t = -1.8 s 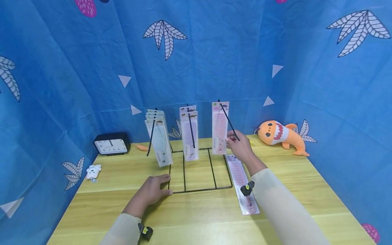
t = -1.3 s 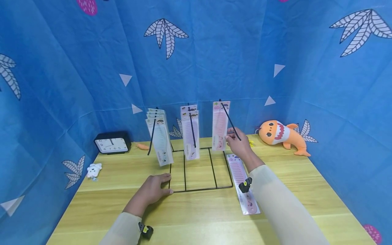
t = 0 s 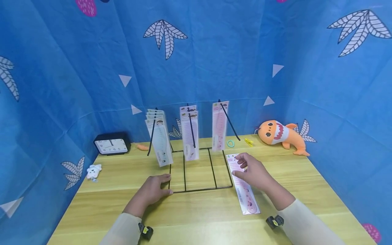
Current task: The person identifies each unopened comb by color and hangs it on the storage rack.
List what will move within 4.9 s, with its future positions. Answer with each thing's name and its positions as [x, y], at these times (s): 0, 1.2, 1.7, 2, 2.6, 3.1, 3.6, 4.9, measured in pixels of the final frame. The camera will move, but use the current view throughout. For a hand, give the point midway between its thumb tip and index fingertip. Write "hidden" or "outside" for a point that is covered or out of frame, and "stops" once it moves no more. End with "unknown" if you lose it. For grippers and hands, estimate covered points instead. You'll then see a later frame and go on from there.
pink comb in card packaging: [243, 184] [250, 181] [251, 181] [252, 180] [258, 180] [265, 172] [262, 153] [240, 167]
right hand: [235, 165] [256, 187] [259, 189] [261, 188] [267, 186] [275, 178] [269, 166] [250, 178]

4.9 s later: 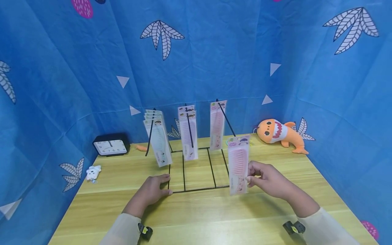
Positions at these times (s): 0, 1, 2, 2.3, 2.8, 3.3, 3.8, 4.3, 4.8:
pink comb in card packaging: [238, 165] [228, 154] [220, 135] [220, 132] stops
right hand: [248, 177] [236, 164] [227, 146] [228, 144] [229, 142] [229, 141] [230, 142] [235, 144] [240, 145]

